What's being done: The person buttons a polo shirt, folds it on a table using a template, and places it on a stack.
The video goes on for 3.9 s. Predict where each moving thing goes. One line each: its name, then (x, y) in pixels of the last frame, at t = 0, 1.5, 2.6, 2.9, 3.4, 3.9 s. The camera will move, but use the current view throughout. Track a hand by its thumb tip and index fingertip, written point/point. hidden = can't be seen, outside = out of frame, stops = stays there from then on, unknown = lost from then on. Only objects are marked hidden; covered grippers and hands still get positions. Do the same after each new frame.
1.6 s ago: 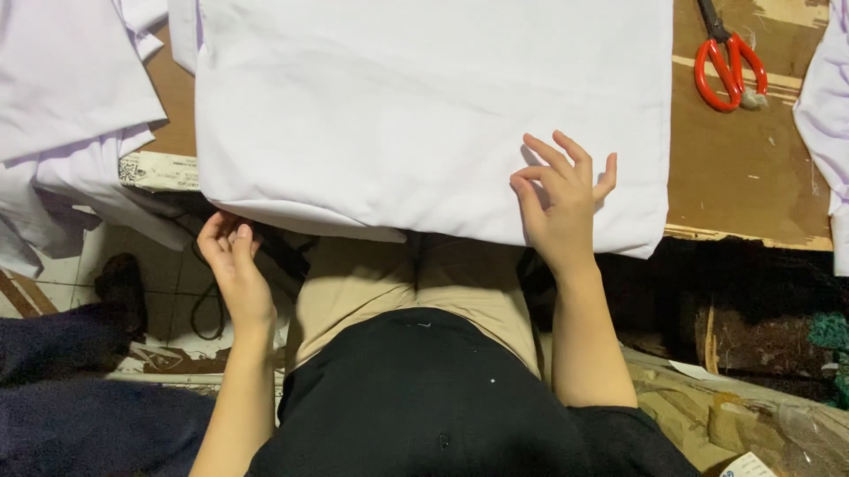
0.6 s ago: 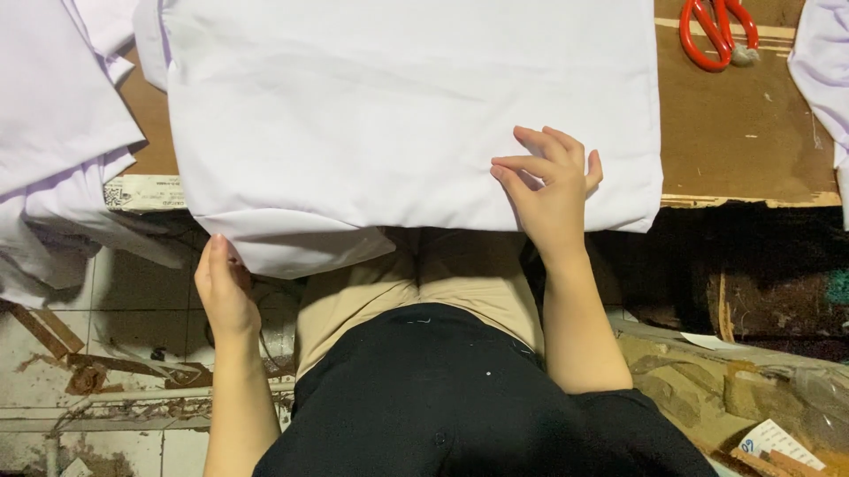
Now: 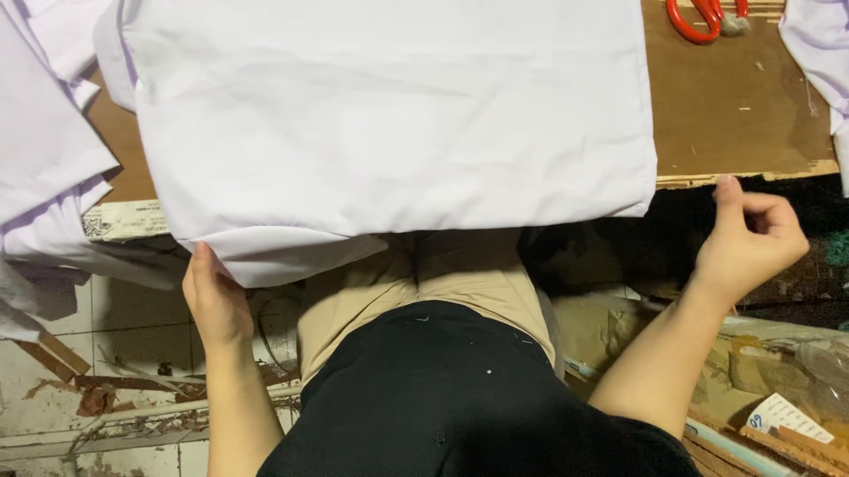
white short-sleeved uniform shirt: (391, 73) (399, 89) (385, 9) (390, 7) (384, 0) (390, 21)
left hand: (199, 245)/(214, 221) (266, 290)/(263, 305) outside (154, 80)/(141, 75) (119, 60)/(115, 74) (130, 80)/(141, 85)
right hand: (734, 176)/(727, 198) (647, 211)/(660, 205) (651, 24)/(657, 16) (665, 63)/(680, 45) (667, 70)/(686, 35) (661, 61)/(666, 52)

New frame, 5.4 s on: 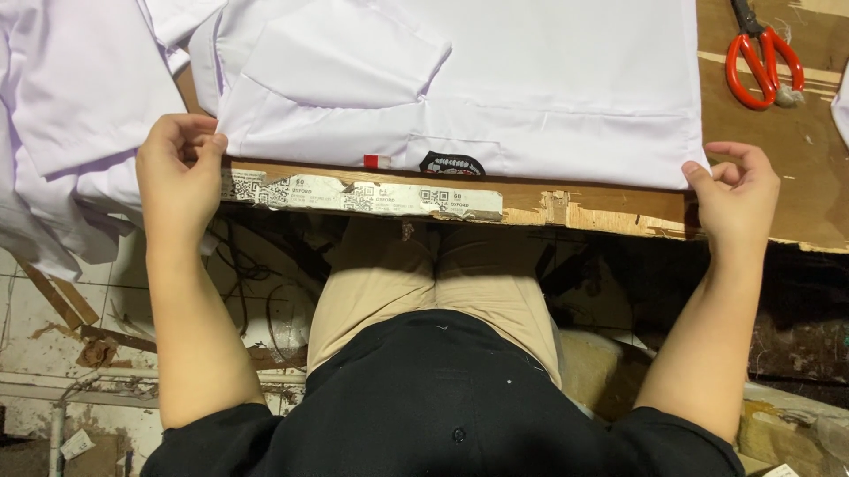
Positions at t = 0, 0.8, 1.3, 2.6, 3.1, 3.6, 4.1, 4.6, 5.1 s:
white short-sleeved uniform shirt: (451, 64) (452, 64) (445, 71) (454, 75) (432, 61) (443, 72) (445, 66) (450, 61) (444, 74)
left hand: (215, 136)/(214, 127) (448, 153)/(444, 102) (320, 146)/(259, 88) (371, 134)/(361, 79) (259, 48)/(260, 35) (263, 64)/(271, 43) (376, 139)/(360, 83) (268, 136)/(248, 91) (218, 148)/(205, 123)
right hand: (691, 165)/(707, 152) (473, 169)/(477, 121) (680, 157)/(711, 141) (366, 9)/(372, 5) (389, 100)/(431, 128) (393, 96)/(415, 107) (375, 84)/(380, 24) (658, 152)/(674, 122) (664, 180)/(680, 192)

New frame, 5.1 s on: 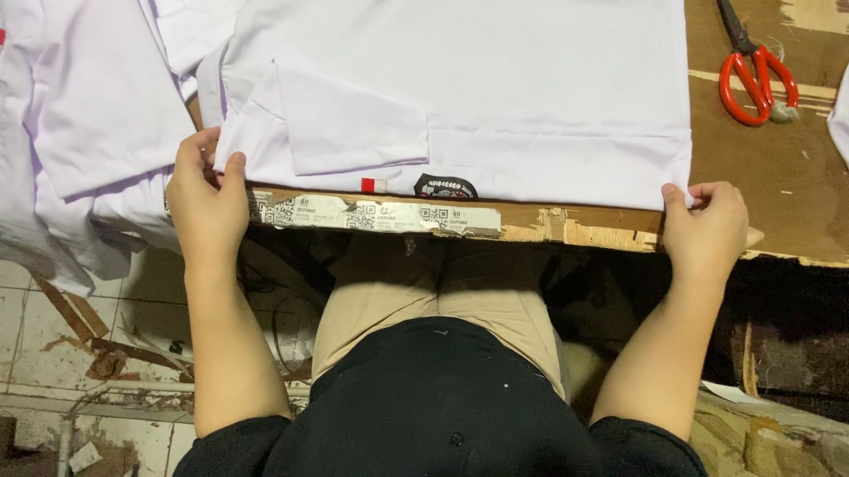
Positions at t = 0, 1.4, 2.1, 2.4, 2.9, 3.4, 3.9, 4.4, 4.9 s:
white short-sleeved uniform shirt: (451, 86) (448, 142) (449, 148) (450, 150) (442, 152) (439, 164) (442, 143) (446, 137) (438, 143)
left hand: (234, 159)/(221, 135) outside (269, 90)/(229, 142) (304, 75)/(296, 71) (269, 149)/(294, 141) (254, 37)/(216, 87) (225, 38)/(235, 45) (244, 53)/(252, 50) (253, 28)/(210, 58)
right hand: (670, 187)/(686, 199) (660, 41)/(667, 40) (680, 137)/(675, 133) (674, 141)/(670, 134) (688, 135)/(681, 132) (652, 103)/(685, 138) (668, 106)/(690, 121) (680, 127)/(684, 101) (671, 85)/(670, 114)

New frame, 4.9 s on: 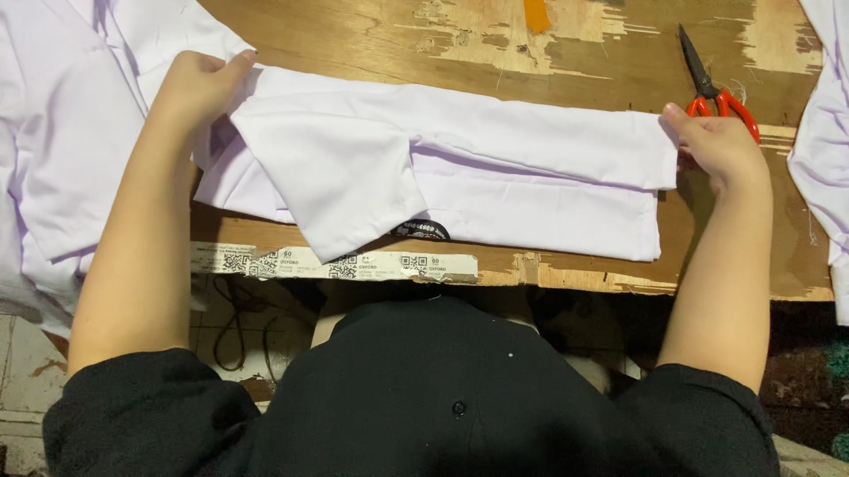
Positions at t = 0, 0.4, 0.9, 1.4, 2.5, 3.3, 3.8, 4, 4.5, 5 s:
white short-sleeved uniform shirt: (438, 166) (434, 149) (433, 147) (442, 148) (450, 150) (460, 128) (460, 128) (459, 127) (458, 117) (462, 129)
left hand: (250, 55)/(207, 87) (225, 37)/(202, 70) (255, 51)/(248, 43) (249, 66)/(272, 43) (272, 22)/(265, 4) (288, 19)/(275, 37) (255, 31)/(264, 19) (249, 22)/(260, 15) (245, 22)/(253, 25) (272, 21)/(262, 36)
right hand: (666, 106)/(665, 134) (662, 105)/(660, 121) (648, 119)/(656, 120) (398, 216)/(357, 198) (640, 92)/(647, 92) (669, 69)/(674, 81) (675, 66)/(678, 78) (678, 67)/(681, 80) (691, 54)/(691, 68) (674, 61)/(681, 88)

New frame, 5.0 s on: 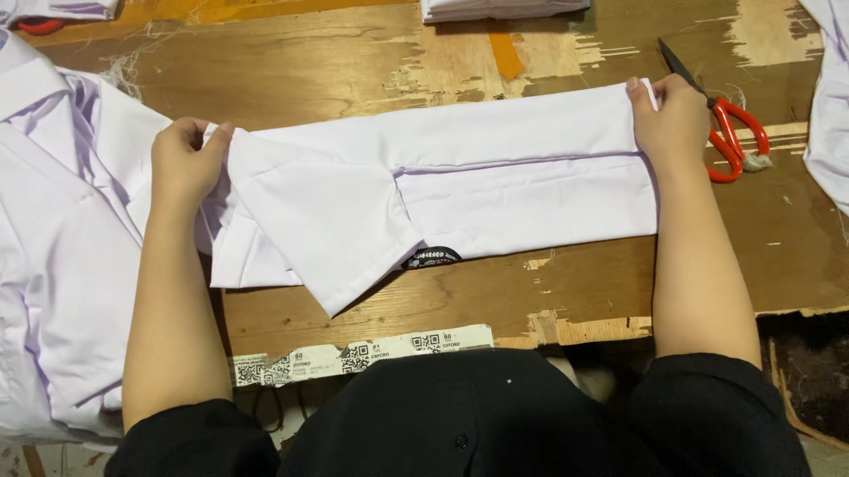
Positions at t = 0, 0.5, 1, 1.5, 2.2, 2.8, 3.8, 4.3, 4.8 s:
white short-sleeved uniform shirt: (431, 187) (430, 179) (430, 179) (432, 180) (435, 175) (436, 180) (437, 175) (437, 175) (446, 174)
left hand: (227, 127)/(221, 142) (209, 141)/(215, 121) (208, 140)/(212, 127) (212, 143)/(222, 127) (226, 144)/(232, 119) (217, 141)/(229, 130) (238, 124)/(235, 130) (241, 122)/(241, 132) (205, 116)/(225, 110)
right hand: (634, 78)/(648, 100) (641, 78)/(650, 91) (641, 89)/(652, 109) (649, 84)/(655, 94) (400, 253)/(360, 234) (398, 271)/(357, 254) (617, 79)/(622, 82) (618, 84)/(618, 84) (644, 64)/(646, 73)

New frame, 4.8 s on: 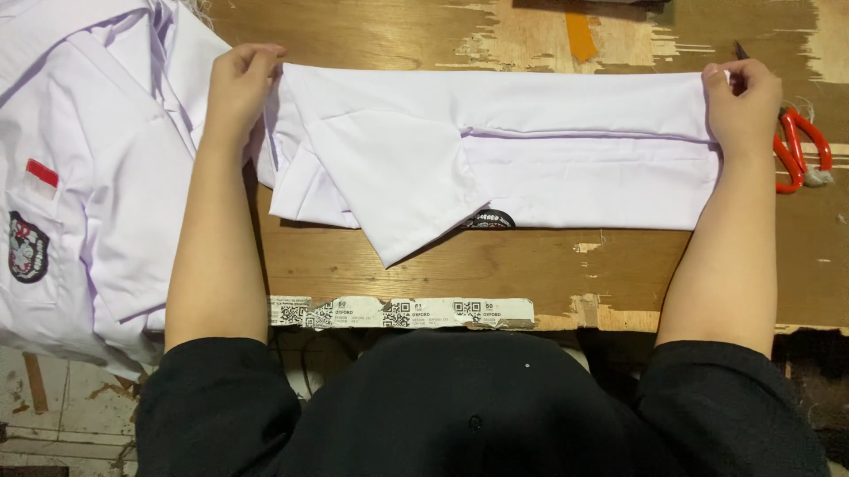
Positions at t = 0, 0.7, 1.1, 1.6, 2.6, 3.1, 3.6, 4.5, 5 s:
left hand: (268, 53)/(286, 51) (275, 79)/(286, 69) (295, 84)/(327, 64) (277, 78)/(283, 68) (383, 145)/(390, 145) (360, 110)/(364, 117) (343, 127)/(333, 116) (336, 128)/(352, 118) (410, 123)/(405, 83)
right hand: (711, 65)/(711, 74) (717, 80)/(722, 78) (481, 226)/(428, 172) (422, 232)/(396, 224) (425, 207)/(405, 193) (474, 89)/(471, 100) (485, 135)/(485, 104) (466, 153)/(447, 148) (451, 151)/(446, 145)

